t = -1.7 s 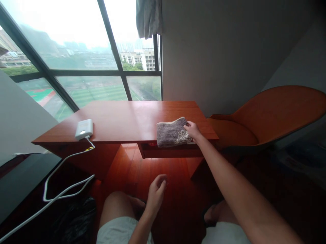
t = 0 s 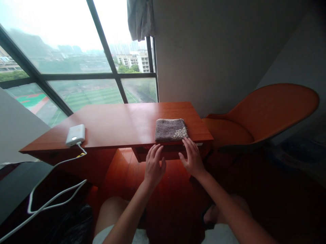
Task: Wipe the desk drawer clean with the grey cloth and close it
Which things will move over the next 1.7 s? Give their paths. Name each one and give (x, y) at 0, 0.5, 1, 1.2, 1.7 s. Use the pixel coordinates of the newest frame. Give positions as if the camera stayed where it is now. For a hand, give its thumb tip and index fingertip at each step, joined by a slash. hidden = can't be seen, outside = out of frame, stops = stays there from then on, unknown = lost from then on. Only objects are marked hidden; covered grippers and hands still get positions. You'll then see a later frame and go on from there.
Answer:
left hand: (164, 159)/(165, 147) (174, 210)/(173, 199) (172, 210)/(174, 201) (172, 211)/(174, 201) (173, 211)/(174, 203)
right hand: (182, 155)/(182, 141) (177, 208)/(175, 196) (176, 211)/(173, 201) stops

